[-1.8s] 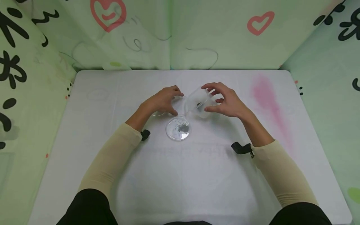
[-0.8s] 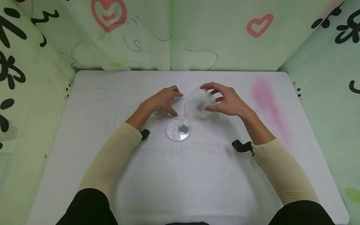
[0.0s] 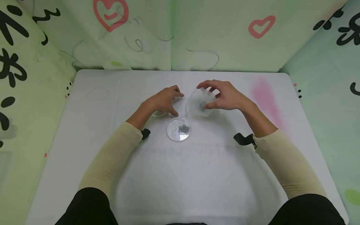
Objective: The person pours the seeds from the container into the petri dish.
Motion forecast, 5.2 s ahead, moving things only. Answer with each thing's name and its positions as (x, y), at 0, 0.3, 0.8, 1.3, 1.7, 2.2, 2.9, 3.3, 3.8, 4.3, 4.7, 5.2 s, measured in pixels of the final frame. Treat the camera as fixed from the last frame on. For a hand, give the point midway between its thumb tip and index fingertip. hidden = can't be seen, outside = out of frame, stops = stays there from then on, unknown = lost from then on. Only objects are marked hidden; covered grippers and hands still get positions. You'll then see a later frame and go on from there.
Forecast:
translucent square plastic container: (201, 102) (199, 101) (198, 101) (198, 100) (197, 100) (196, 100) (195, 100) (194, 100) stops
right hand: (206, 98) (202, 97) (201, 97) (200, 98) (198, 97) (197, 97) (196, 97) (195, 97) (194, 97) (193, 97) stops

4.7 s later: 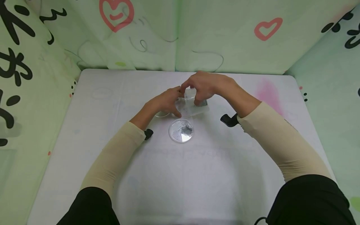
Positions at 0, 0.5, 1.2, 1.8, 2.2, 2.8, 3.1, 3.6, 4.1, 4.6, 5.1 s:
translucent square plastic container: (196, 102) (195, 102) (195, 102) (195, 103) (195, 103) (198, 102) (201, 102) (208, 105) (210, 111) (211, 113) (212, 114)
right hand: (196, 98) (194, 99) (193, 99) (193, 99) (193, 99) (199, 98) (202, 99) (210, 104) (217, 110) (222, 115) (220, 115)

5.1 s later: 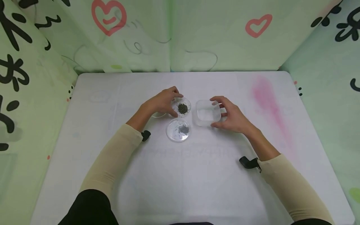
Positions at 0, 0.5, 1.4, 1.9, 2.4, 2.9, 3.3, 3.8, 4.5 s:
clear petri dish lid: (157, 109) (157, 109) (157, 109) (158, 107) (159, 100) (169, 90) (176, 91) (178, 97) (179, 104)

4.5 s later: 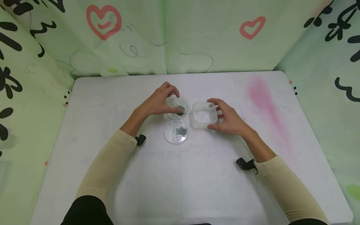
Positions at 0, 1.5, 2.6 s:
left hand: (184, 105) (178, 113) (176, 114)

